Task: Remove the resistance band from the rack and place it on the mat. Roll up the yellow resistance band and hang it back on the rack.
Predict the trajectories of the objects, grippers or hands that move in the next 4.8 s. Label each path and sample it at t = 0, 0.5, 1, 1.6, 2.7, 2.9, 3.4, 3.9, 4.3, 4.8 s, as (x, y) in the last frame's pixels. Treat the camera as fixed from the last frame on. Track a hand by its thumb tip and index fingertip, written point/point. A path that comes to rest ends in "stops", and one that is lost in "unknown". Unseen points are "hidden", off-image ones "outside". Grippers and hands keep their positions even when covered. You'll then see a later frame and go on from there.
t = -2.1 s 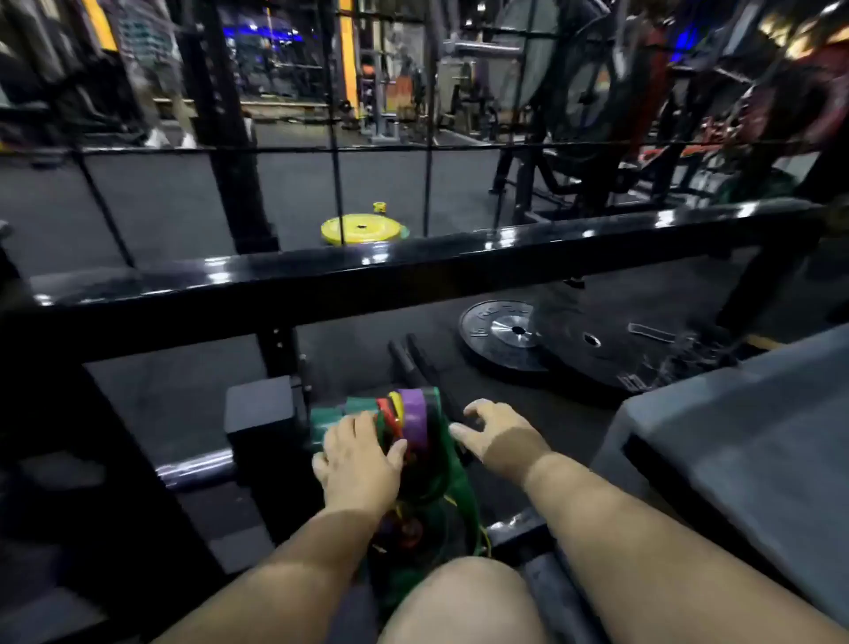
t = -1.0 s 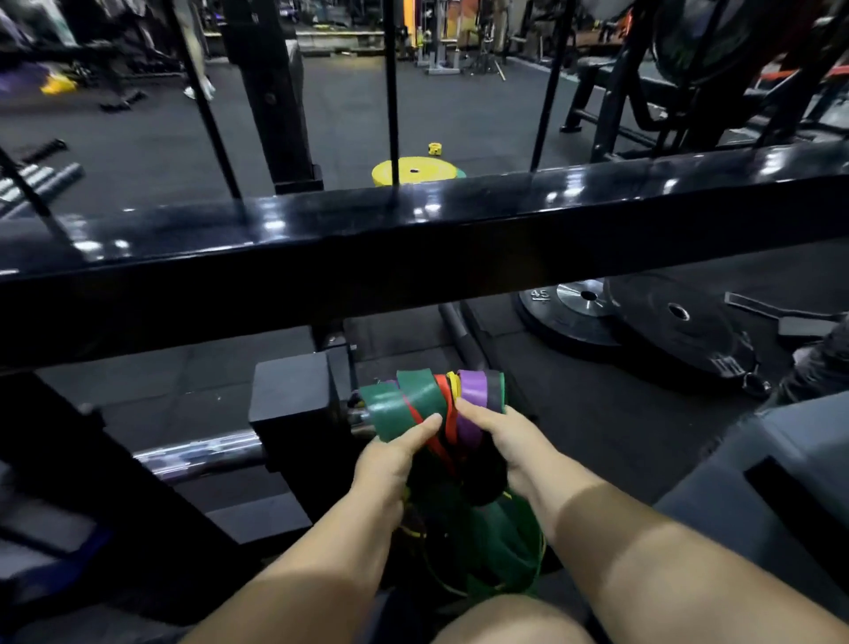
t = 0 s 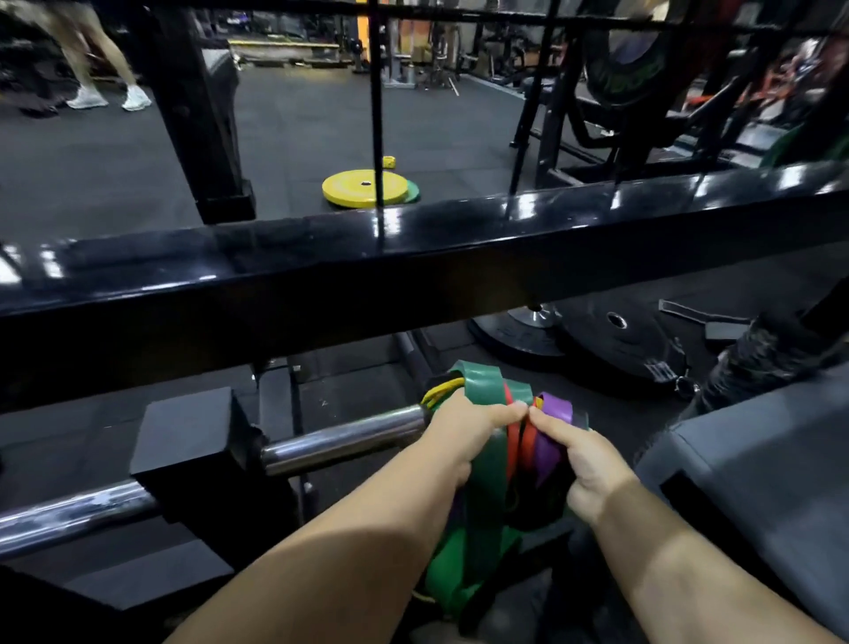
bundle of multicolored resistance bands: (501, 478) (610, 561) hidden hidden outside outside outside outside hidden hidden
left hand: (524, 415)/(525, 402) (645, 424)/(641, 418) outside unknown
right hand: (523, 416)/(515, 412) (633, 429)/(624, 424) outside unknown

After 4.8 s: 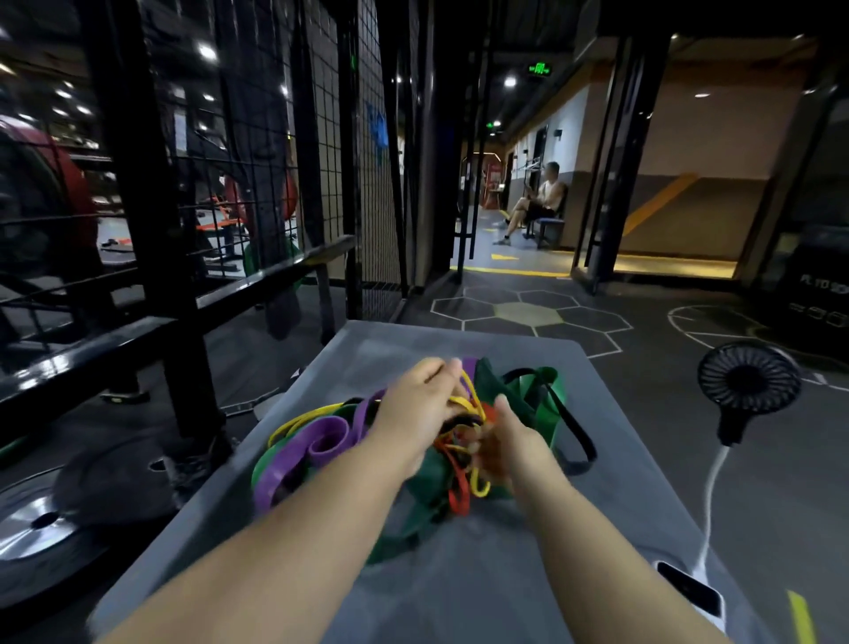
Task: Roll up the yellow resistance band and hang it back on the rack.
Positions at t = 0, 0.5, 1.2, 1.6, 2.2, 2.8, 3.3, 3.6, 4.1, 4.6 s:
thin yellow resistance band: (467, 432) (485, 499) (439, 565) (456, 594) (455, 548) (438, 502) (460, 483) (463, 473) (478, 517) (477, 612)
left hand: (456, 362)/(461, 391) (434, 451)/(447, 491) (473, 508)/(477, 529) (436, 479)/(455, 546) (430, 408)/(442, 414) (469, 408)/(472, 431) (397, 337)/(419, 335) (495, 337)/(506, 366) (430, 366)/(486, 432) (448, 417)/(458, 410)
right hand: (496, 395)/(468, 439) (476, 444)/(473, 469) (471, 461)/(435, 498) (467, 474)/(455, 494) (461, 428)/(427, 495) (454, 349)/(439, 359) (432, 393)/(425, 432) (474, 340)/(442, 381) (475, 337)/(478, 360) (456, 475)/(467, 505)

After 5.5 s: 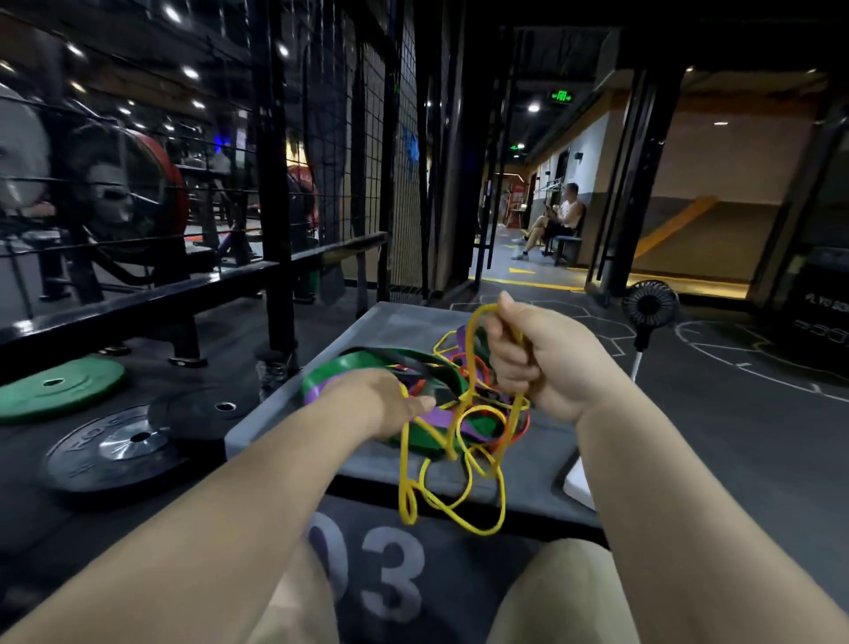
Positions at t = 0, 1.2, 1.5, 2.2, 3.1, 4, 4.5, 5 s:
thin yellow resistance band: (458, 438) (477, 459) stops
left hand: (435, 394)/(389, 429) (480, 442)/(476, 450) (482, 416)/(479, 418) (504, 415)/(501, 411) (479, 412)/(482, 411) (479, 421)/(483, 419) (483, 421)/(483, 415) (479, 410)/(482, 422)
right hand: (496, 294)/(496, 335) (518, 355)/(514, 333) (474, 393)/(471, 418) (504, 381)/(488, 431) (505, 392)/(513, 423) (492, 408)/(481, 443) (487, 404)/(480, 434) (488, 407)/(484, 436)

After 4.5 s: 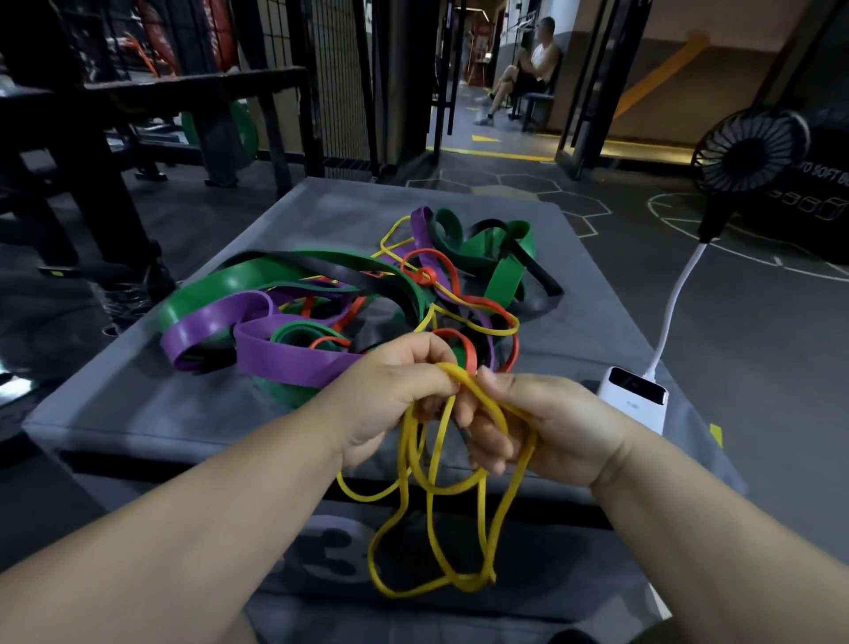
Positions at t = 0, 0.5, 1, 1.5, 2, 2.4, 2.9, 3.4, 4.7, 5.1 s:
thin yellow resistance band: (448, 478) (443, 475) (523, 426) (471, 467) (479, 480) (486, 485) (477, 475) (528, 435) (475, 451) (482, 414)
left hand: (460, 387)/(458, 376) (451, 364)/(457, 383) (462, 465)/(468, 473) (477, 368)/(459, 355) (480, 359)/(492, 354) (469, 395)/(499, 397) (471, 366)/(481, 343) (501, 440)/(508, 446) (474, 420)/(470, 419) (450, 358)/(453, 366)
right hand: (469, 367)/(456, 422) (473, 383)/(465, 439) (656, 235)/(655, 204) (479, 345)/(444, 426) (467, 351)/(484, 399) (456, 377)/(476, 413) (486, 344)/(500, 409) (574, 278)/(557, 230) (502, 361)/(532, 393) (533, 327)/(562, 366)

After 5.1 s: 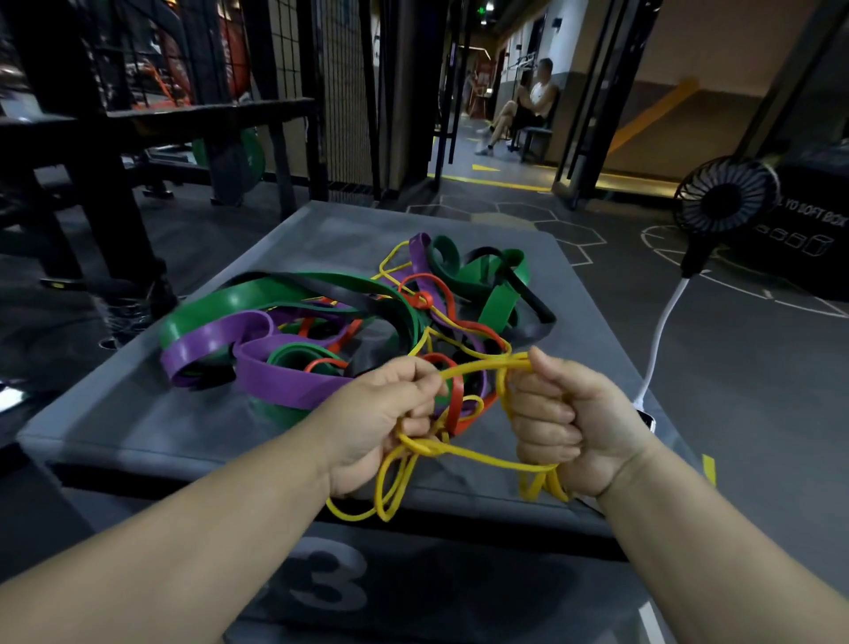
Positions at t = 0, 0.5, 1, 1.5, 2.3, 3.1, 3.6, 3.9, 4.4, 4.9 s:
thin yellow resistance band: (471, 438) (501, 440) (545, 416) (561, 432) (533, 416) (494, 440) (555, 397) (522, 422) (548, 409) (595, 400)
left hand: (442, 382)/(445, 390) (472, 431)/(457, 445) (483, 447)/(480, 451) (520, 475)/(514, 515) (502, 468)/(492, 506) (465, 442)/(451, 428) (464, 392)/(453, 441) (466, 389)/(457, 446) (447, 429)/(441, 442) (472, 462)/(469, 499)
right hand: (521, 355)/(549, 393) (537, 327)/(531, 380) (608, 299)/(555, 293) (612, 300)/(554, 290) (500, 360)/(496, 312) (487, 376)/(507, 405) (648, 282)/(626, 321) (563, 318)/(572, 368) (606, 296)/(560, 271) (662, 280)/(646, 243)

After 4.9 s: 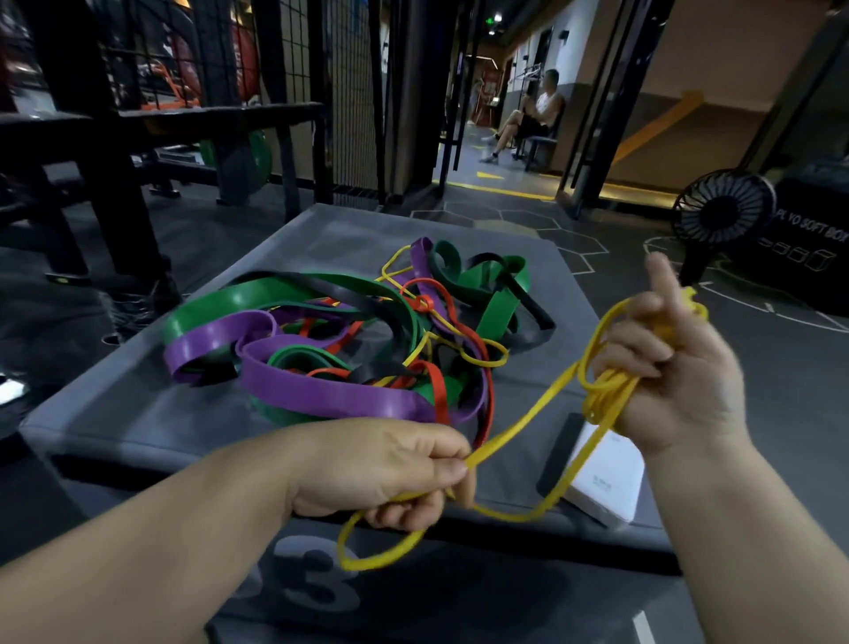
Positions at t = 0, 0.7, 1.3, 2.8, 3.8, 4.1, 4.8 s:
thin yellow resistance band: (590, 405) (480, 452) (473, 494) (470, 436) (575, 385) (564, 390) (462, 487)
left hand: (467, 463)/(464, 499) (419, 422)/(419, 398) (448, 392)/(469, 377) (463, 385)/(447, 405) (437, 437)/(460, 444) (434, 426)/(471, 395) (471, 445)/(452, 388)
right hand: (659, 288)/(644, 252) (453, 414)/(440, 403) (515, 421)/(415, 452) (518, 385)/(519, 405) (651, 295)/(639, 324) (588, 319)/(590, 327) (451, 464)/(443, 472)

